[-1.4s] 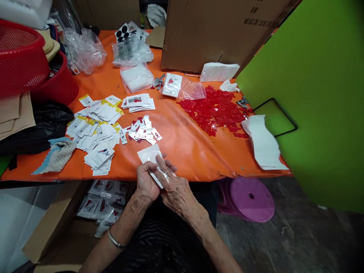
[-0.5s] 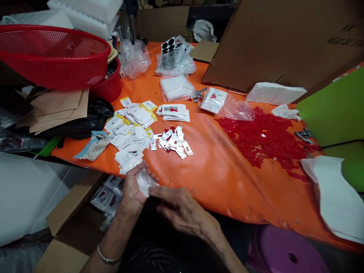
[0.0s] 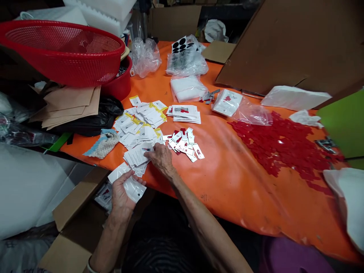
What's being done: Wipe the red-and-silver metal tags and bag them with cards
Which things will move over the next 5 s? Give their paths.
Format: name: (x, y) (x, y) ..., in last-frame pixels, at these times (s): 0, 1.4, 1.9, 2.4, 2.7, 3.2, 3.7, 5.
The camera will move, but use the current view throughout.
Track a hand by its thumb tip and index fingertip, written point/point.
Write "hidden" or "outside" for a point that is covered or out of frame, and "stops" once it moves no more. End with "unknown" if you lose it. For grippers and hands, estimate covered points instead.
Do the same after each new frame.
small clear plastic bag with white back: (127, 182) (169, 170) (180, 171) (190, 175) (187, 172) (189, 170) (211, 172) (197, 167)
white printed card: hidden (186, 171) (199, 179) (207, 186) (203, 182) (205, 181) (230, 186) (240, 198)
red-and-silver metal tag: hidden (197, 148) (202, 181) (209, 180) (204, 178) (206, 177) (231, 182) (240, 192)
small flat red piece: hidden hidden hidden hidden hidden hidden (283, 172) (245, 195)
small bunch of flat red pieces: hidden hidden hidden hidden (289, 165) (255, 168) (249, 172) (249, 172)
left hand: (133, 172)/(131, 173) (184, 169)/(173, 160) (198, 173)/(187, 161) (209, 182)/(198, 168) (205, 178)/(195, 165) (207, 177)/(196, 165) (230, 182)/(219, 171) (206, 158)/(206, 160)
right hand: (147, 153)/(151, 151) (200, 152)/(201, 152) (218, 182)/(206, 182) (222, 194)/(210, 189) (280, 166)/(284, 162) (260, 178)/(252, 179) (286, 162)/(282, 168) (245, 201)/(248, 204)

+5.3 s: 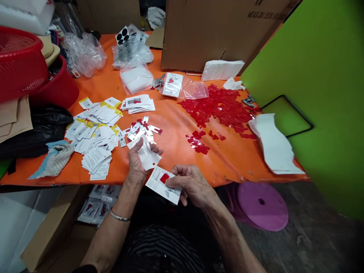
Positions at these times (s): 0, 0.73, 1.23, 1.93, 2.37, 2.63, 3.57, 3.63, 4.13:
small clear plastic bag with white back: (144, 152) (153, 152) (153, 154) (153, 151) (154, 153) (151, 154) stops
white printed card: (164, 185) (165, 173) (165, 164) (159, 157) (155, 154) (149, 153) stops
red-and-silver metal tag: (163, 180) (165, 169) (165, 162) (160, 157) (157, 153) (151, 151) (147, 154) stops
small flat red piece: (165, 178) (166, 169) (168, 162) (158, 155) (146, 151) (142, 152) (141, 156) stops
left hand: (144, 137)/(148, 141) (153, 142)/(160, 145) (154, 147)/(163, 147) (151, 146)/(166, 146) (151, 149)/(168, 145) (153, 151)/(166, 144) (158, 156)/(163, 150) (159, 157)/(160, 150) (167, 163)/(162, 156)
right hand: (167, 183)/(170, 183) (167, 171)/(172, 174) (169, 165)/(174, 163) (166, 161)/(169, 164) (164, 161)/(163, 162) (160, 156)/(162, 156) (160, 161)/(160, 159) (164, 160)/(162, 157) (163, 154)/(167, 156)

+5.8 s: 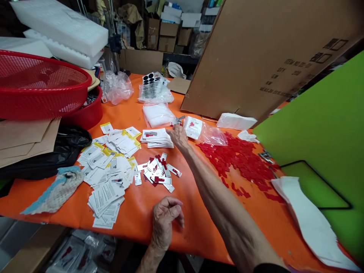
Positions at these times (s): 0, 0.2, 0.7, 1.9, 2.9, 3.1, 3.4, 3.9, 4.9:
small clear plastic bag with white back: hidden hidden hidden outside (209, 252) (219, 244) (201, 235) (203, 221) (218, 210)
left hand: (179, 206)/(181, 205) (180, 207)/(181, 206) (185, 214)/(183, 210) (210, 223)/(203, 219) (195, 221)/(188, 219) (198, 229)/(189, 215) (209, 246)/(204, 255) (203, 223)/(197, 238) (216, 216)/(218, 202)
right hand: (169, 130)/(170, 130) (200, 151)/(201, 147) (308, 240)/(301, 237) outside (236, 269)/outside (228, 251)/(237, 269) (202, 247)/(212, 268) (211, 231)/(211, 244) (227, 226)/(219, 229)

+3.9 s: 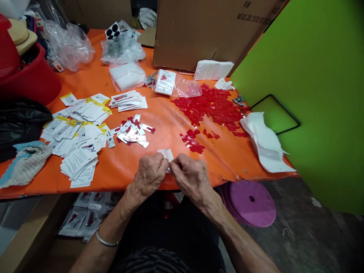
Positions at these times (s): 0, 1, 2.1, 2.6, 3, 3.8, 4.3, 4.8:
small clear plastic bag with white back: (166, 157) (178, 144) (174, 135) (179, 141) (177, 158) (158, 162) (148, 162) (127, 168)
left hand: (166, 158)/(161, 170) (178, 151)/(181, 140) (190, 146)/(196, 136) (195, 154)/(195, 142) (171, 141)/(183, 150) (161, 150)/(166, 147) (152, 152)/(157, 149) (135, 154)/(137, 156)
right hand: (173, 162)/(174, 172) (182, 152)/(178, 158) (200, 152)/(188, 141) (195, 150)/(189, 157) (195, 171)/(184, 159) (174, 194)/(157, 165) (164, 190)/(143, 166) (146, 194)/(125, 171)

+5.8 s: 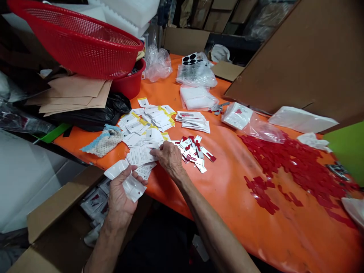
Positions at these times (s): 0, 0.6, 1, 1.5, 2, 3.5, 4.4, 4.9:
small clear plastic bag with white back: (125, 179) (131, 182) (147, 180) (164, 172) (164, 170) (221, 185) (222, 187) (217, 186)
white printed card: hidden (156, 151) (169, 155) (185, 175) (186, 175) (245, 206) (242, 205) (275, 206)
red-and-silver metal tag: hidden hidden hidden hidden (201, 156) (244, 208) (242, 210) (274, 205)
small flat red piece: hidden hidden hidden hidden hidden (265, 203) (239, 199) (274, 202)
left hand: (132, 166)/(133, 167) (140, 170)/(139, 170) (160, 172)/(155, 167) (185, 175)/(168, 160) (185, 175)/(172, 161) (246, 200)/(229, 186) (247, 201)/(235, 194) (237, 186)/(227, 182)
right hand: (153, 150)/(159, 151) (165, 149)/(163, 150) (179, 160)/(183, 165) (202, 163)/(199, 158) (198, 161)/(200, 160) (271, 206)/(268, 207) (243, 204)/(245, 210) (281, 207)/(280, 217)

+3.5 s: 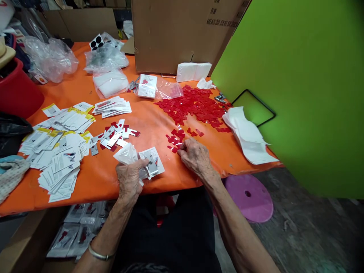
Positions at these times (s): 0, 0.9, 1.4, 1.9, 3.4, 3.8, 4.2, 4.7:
small clear plastic bag with white back: (129, 158) (128, 159) (123, 161) (119, 161) (123, 163) (125, 164) (130, 165) (121, 165)
white printed card: (151, 162) (150, 163) (158, 152) (140, 189) (136, 173) (131, 168) (130, 167) (117, 164)
red-and-silver metal tag: (151, 165) (151, 167) (158, 151) (140, 189) (136, 173) (131, 167) (131, 166) (118, 163)
small flat red piece: (179, 149) (149, 159) (157, 149) (140, 186) (137, 176) (131, 170) (129, 168) (114, 166)
left hand: (148, 158)/(139, 154) (148, 158)/(141, 158) (134, 152)/(132, 152) (119, 149)/(122, 153) (115, 152)/(134, 152) (117, 154)/(137, 149) (119, 157)/(144, 149) (123, 161)/(138, 150)
right hand: (181, 149)/(181, 151) (152, 161)/(156, 165) (159, 150)/(164, 157) (138, 184)/(143, 187) (139, 173)/(146, 165) (142, 174)/(149, 176) (140, 170)/(143, 171) (132, 167)/(135, 164)

